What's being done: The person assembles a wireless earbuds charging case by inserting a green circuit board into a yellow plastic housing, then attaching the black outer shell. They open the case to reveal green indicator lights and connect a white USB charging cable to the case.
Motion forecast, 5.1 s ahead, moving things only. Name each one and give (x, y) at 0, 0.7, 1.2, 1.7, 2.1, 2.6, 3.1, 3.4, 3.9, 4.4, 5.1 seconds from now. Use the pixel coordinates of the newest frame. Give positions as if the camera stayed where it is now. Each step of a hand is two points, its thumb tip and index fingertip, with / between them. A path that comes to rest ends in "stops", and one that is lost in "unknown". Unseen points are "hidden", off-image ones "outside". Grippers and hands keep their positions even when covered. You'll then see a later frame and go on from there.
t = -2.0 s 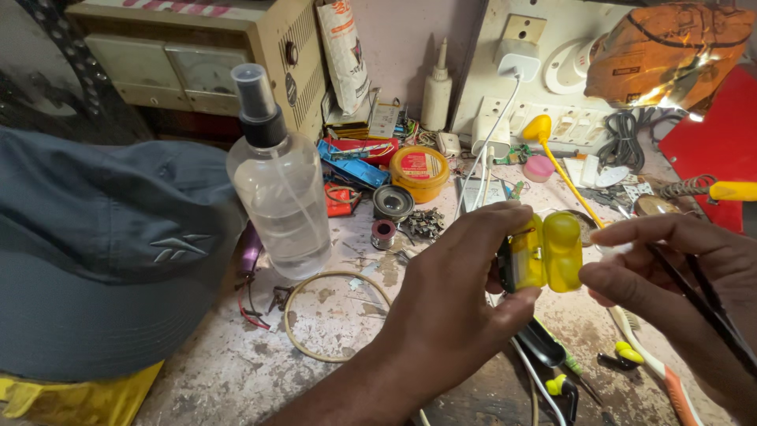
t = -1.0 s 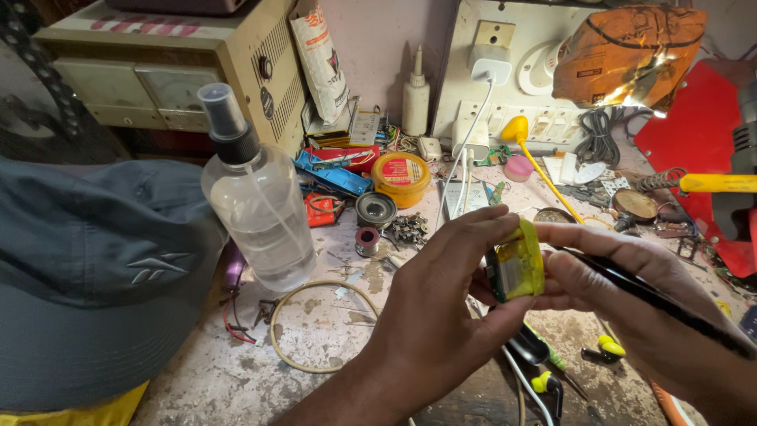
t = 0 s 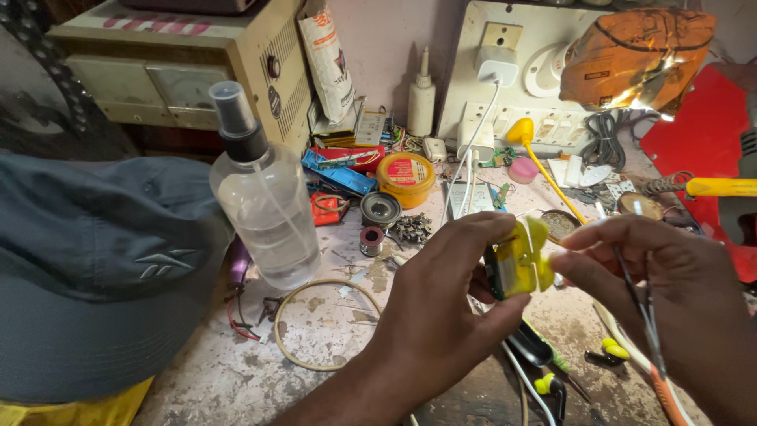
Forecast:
yellow inner housing with hinged lid and circuit board: (520, 258) (524, 265) (526, 258) (511, 250) (458, 217) (456, 228) (496, 266) (511, 257) (522, 255) (539, 258) (536, 250)
black outer case shell: hidden hidden hidden hidden (452, 330) (452, 330) (452, 330) (452, 330) (470, 293) (498, 251) (501, 249)
black tweezers: (642, 308) (652, 302) (671, 305) (665, 288) (625, 307) (579, 327) stops
left hand: (524, 298)/(510, 222) (530, 306)/(518, 226) (525, 300)/(508, 221) (519, 293)/(501, 210) (448, 219)/(456, 205) (439, 216)/(461, 228) (468, 248)/(495, 254) (474, 234)/(452, 218) (467, 324)/(469, 255) (459, 231)/(489, 201) (483, 251)/(489, 198)
right hand: (560, 268)/(563, 247) (555, 282)/(549, 240) (574, 268)/(582, 241) (574, 248)/(561, 242) (546, 284)/(563, 285) (514, 298)/(526, 294) (533, 294)/(521, 259) (545, 273)/(527, 230) (556, 264)/(528, 216) (557, 292)/(538, 214) (563, 283)/(542, 209)

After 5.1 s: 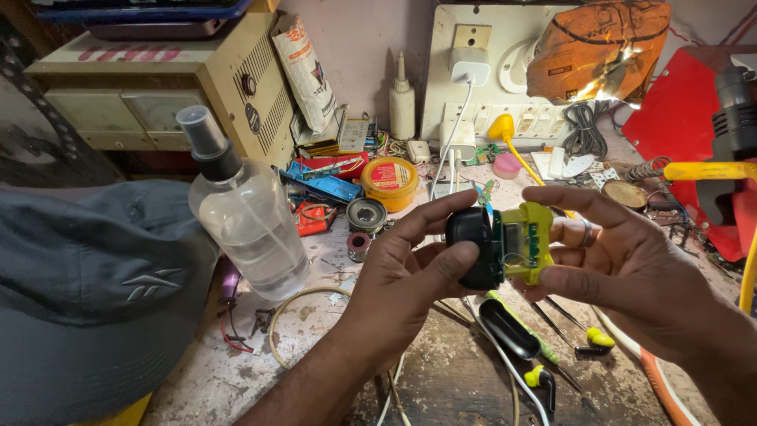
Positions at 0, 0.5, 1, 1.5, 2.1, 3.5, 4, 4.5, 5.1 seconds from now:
yellow inner housing with hinged lid and circuit board: (524, 244) (522, 246) (520, 260) (485, 279) (511, 272) (494, 276) (465, 243) (462, 255) (497, 258)
black outer case shell: (473, 247) (477, 249) (492, 260) (459, 270) (497, 246) (487, 250) (446, 235) (446, 267) (472, 260)
left hand: (468, 249)/(473, 196) (480, 257)/(479, 195) (499, 316)/(489, 204) (510, 292)/(455, 217) (521, 313)/(472, 210) (523, 300)/(480, 226) (478, 248)/(456, 207) (443, 229)/(467, 211) (487, 282)/(484, 235)
right hand: (551, 274)/(528, 203) (542, 289)/(523, 203) (535, 311)/(513, 220) (498, 307)/(501, 244) (536, 278)/(521, 212) (507, 298)/(494, 241) (516, 285)/(507, 265) (494, 371)/(495, 303) (511, 291)/(504, 254)

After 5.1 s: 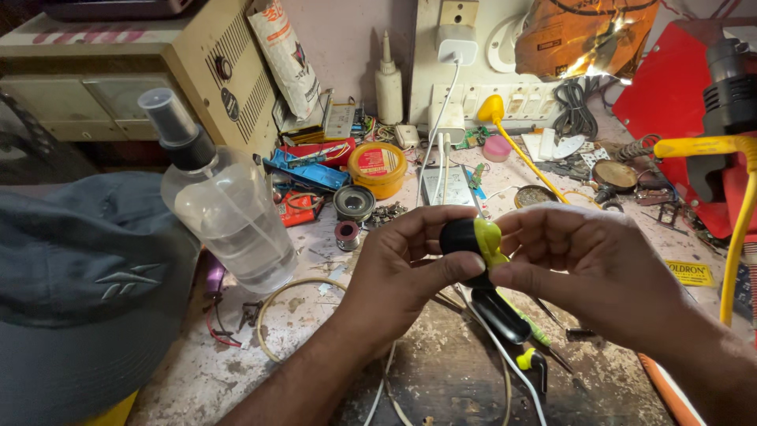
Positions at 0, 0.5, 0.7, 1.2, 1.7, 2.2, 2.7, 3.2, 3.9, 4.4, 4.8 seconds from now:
yellow inner housing with hinged lid and circuit board: (488, 243) (485, 239) (486, 239) (492, 234) (493, 248) (506, 260) (508, 262) (493, 247) (504, 234) (492, 235) (489, 226)
black outer case shell: (462, 245) (464, 248) (468, 251) (473, 250) (469, 251) (480, 262) (482, 267) (463, 245) (475, 240) (460, 235) (455, 229)
left hand: (479, 267)/(475, 220) (482, 279)/(461, 225) (491, 281)/(471, 229) (492, 279)/(469, 234) (484, 273)/(466, 228) (492, 291)/(478, 238) (501, 292)/(489, 249) (486, 273)/(474, 222) (480, 268)/(464, 204) (463, 246)/(464, 199) (456, 242)/(454, 191)
right hand: (503, 275)/(495, 239) (506, 257)/(485, 237) (507, 261)/(491, 241) (506, 258)/(483, 229) (510, 276)/(488, 208) (520, 272)/(496, 236) (515, 277)/(504, 252) (509, 276)/(498, 228) (507, 255)/(496, 205) (526, 228)/(500, 192) (539, 218)/(524, 207)

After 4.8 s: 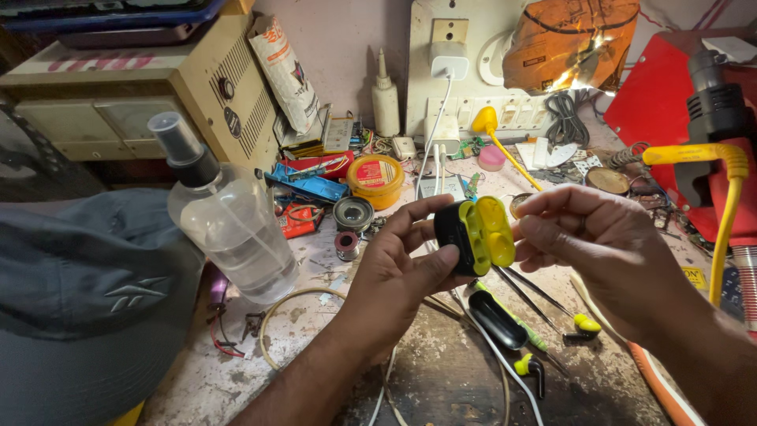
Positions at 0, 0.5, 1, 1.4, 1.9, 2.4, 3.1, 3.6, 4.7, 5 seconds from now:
yellow inner housing with hinged lid and circuit board: (486, 234) (476, 234) (491, 240) (475, 237) (434, 211) (474, 240) (481, 239) (455, 269) stops
black outer case shell: (453, 238) (451, 237) (457, 247) (451, 243) (423, 229) (451, 247) (458, 243) (444, 259) (459, 280) (451, 256)
black lid cover: (497, 319) (497, 319) (497, 319) (497, 319) (499, 320) (523, 232) (491, 240) (471, 260) (474, 280) (464, 278)
left hand: (453, 250)/(451, 200) (455, 253)/(444, 204) (472, 278)/(472, 220) (466, 270)/(444, 194) (439, 232)/(413, 195) (462, 258)/(456, 207) (469, 260)/(459, 199) (495, 298)/(452, 206) (434, 235)/(481, 248) (496, 325)/(434, 225)
right hand: (535, 225)/(520, 215) (525, 235)/(516, 220) (539, 214)/(500, 216) (552, 208)/(513, 244) (488, 315)/(493, 276) (516, 229)/(502, 206) (510, 286)/(493, 205) (485, 303)/(484, 224) (459, 344)/(469, 232) (483, 303)/(483, 239)

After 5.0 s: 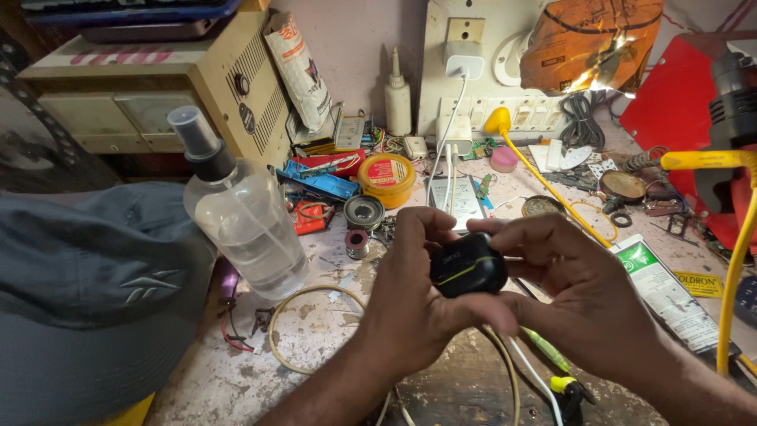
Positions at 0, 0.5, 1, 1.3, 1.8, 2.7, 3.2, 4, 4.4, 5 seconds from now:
yellow inner housing with hinged lid and circuit board: (467, 269) (450, 287) hidden hidden hidden (478, 219) (485, 256) (478, 246) (485, 254) (490, 262)
black outer case shell: (461, 257) (447, 269) (463, 275) (497, 224) (477, 252) (495, 243) (487, 279) (448, 256) (458, 265) (472, 272)
black lid cover: (475, 279) (451, 301) (473, 297) (526, 234) (505, 246) (465, 203) (485, 236) (476, 224) (484, 230) (485, 238)
yellow and black earbud: (593, 339) (593, 339) (593, 339) (593, 339) (593, 339) (593, 339) (588, 328) (564, 274) (534, 232) (497, 256)
left hand: (506, 328)/(445, 225) (377, 228)/(435, 253) (434, 217)/(441, 251) (484, 248)/(473, 217) (474, 251)/(471, 226) (470, 248)/(447, 189) (491, 291)/(471, 223) (480, 274)/(445, 231) (490, 283)/(454, 235) (504, 291)/(468, 237)
right hand: (492, 305)/(494, 241) (456, 328)/(454, 243) (457, 318)/(462, 242) (489, 265)/(539, 212) (503, 260)/(488, 219) (520, 248)/(505, 220) (596, 344)/(583, 304) (562, 296)/(547, 268) (537, 242)/(521, 215) (519, 253)/(501, 235)

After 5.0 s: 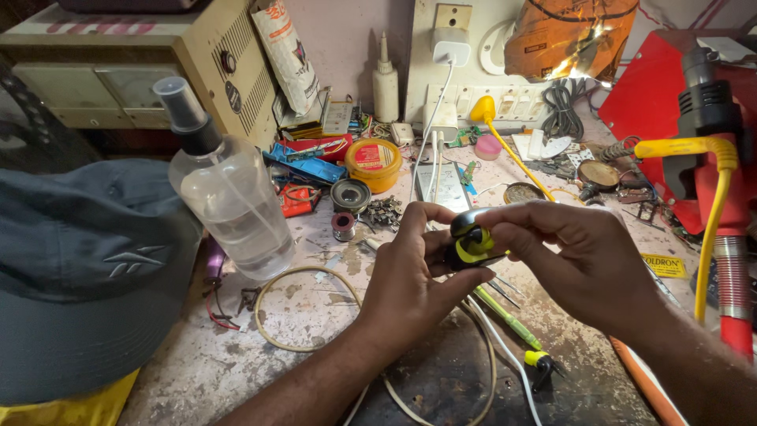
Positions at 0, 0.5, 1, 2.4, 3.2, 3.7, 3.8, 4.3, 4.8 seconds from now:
yellow inner housing with hinged lid and circuit board: (473, 246) (471, 245) (468, 225) (449, 205) (479, 223) (493, 245) stops
black outer case shell: (455, 256) (448, 253) (463, 243) (452, 228) (467, 245) (480, 257) stops
black lid cover: (468, 220) (473, 218) (466, 197) (447, 184) (485, 198) (487, 208) (488, 210) (488, 214) (492, 209)
yellow and black earbud: (479, 235) (483, 234) (513, 212) (467, 205) (497, 232) (515, 255) (517, 258) (520, 261) (515, 255)
yellow and black earbud: (538, 362) (538, 362) (538, 362) (538, 362) (550, 205) (502, 228) (502, 233) (514, 241) (492, 239)
left hand: (486, 273)/(452, 222) (481, 271)/(452, 221) (471, 256)/(434, 194) (458, 236)/(418, 198) (472, 259)/(447, 218) (482, 273)/(465, 226) stops
right hand: (500, 238)/(484, 220) (500, 249)/(498, 227) (529, 228)/(515, 198) (524, 308)/(519, 280) (564, 221)/(554, 189) (525, 247)/(516, 211) (523, 249)/(509, 220) (533, 233)/(509, 220) (531, 243)/(505, 226)

